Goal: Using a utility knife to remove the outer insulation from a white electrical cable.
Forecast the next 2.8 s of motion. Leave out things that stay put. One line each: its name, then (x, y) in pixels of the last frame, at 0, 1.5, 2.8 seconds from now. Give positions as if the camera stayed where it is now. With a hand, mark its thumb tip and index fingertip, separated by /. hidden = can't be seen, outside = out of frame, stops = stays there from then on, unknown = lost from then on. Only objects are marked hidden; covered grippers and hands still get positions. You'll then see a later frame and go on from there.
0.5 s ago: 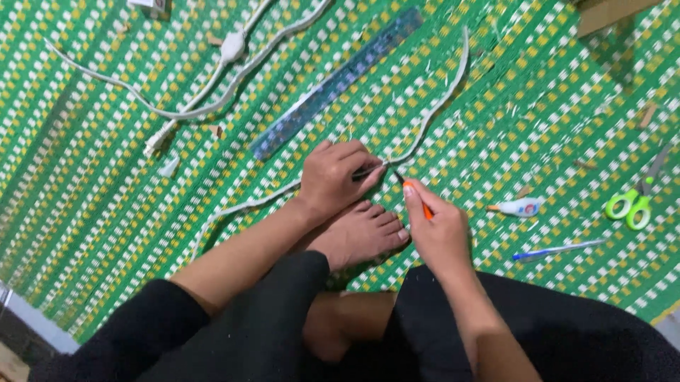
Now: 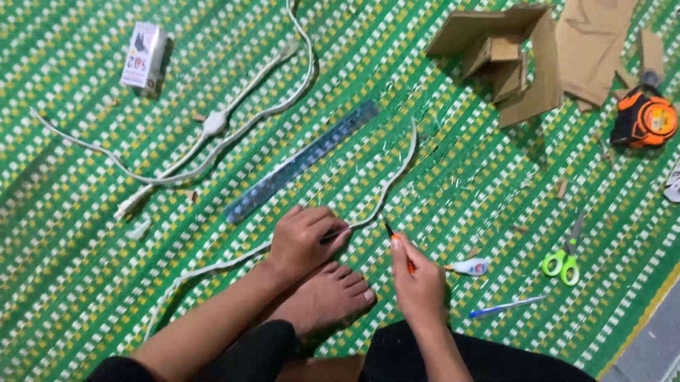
orange utility knife: (401, 249) (392, 246) (371, 252)
white electrical cable: (340, 229) (370, 216) (376, 218)
left hand: (351, 254)/(348, 250) (359, 247)/(353, 236) (358, 271)/(362, 270)
right hand: (394, 248)/(396, 239) (383, 248)/(392, 222) (371, 257)/(369, 233)

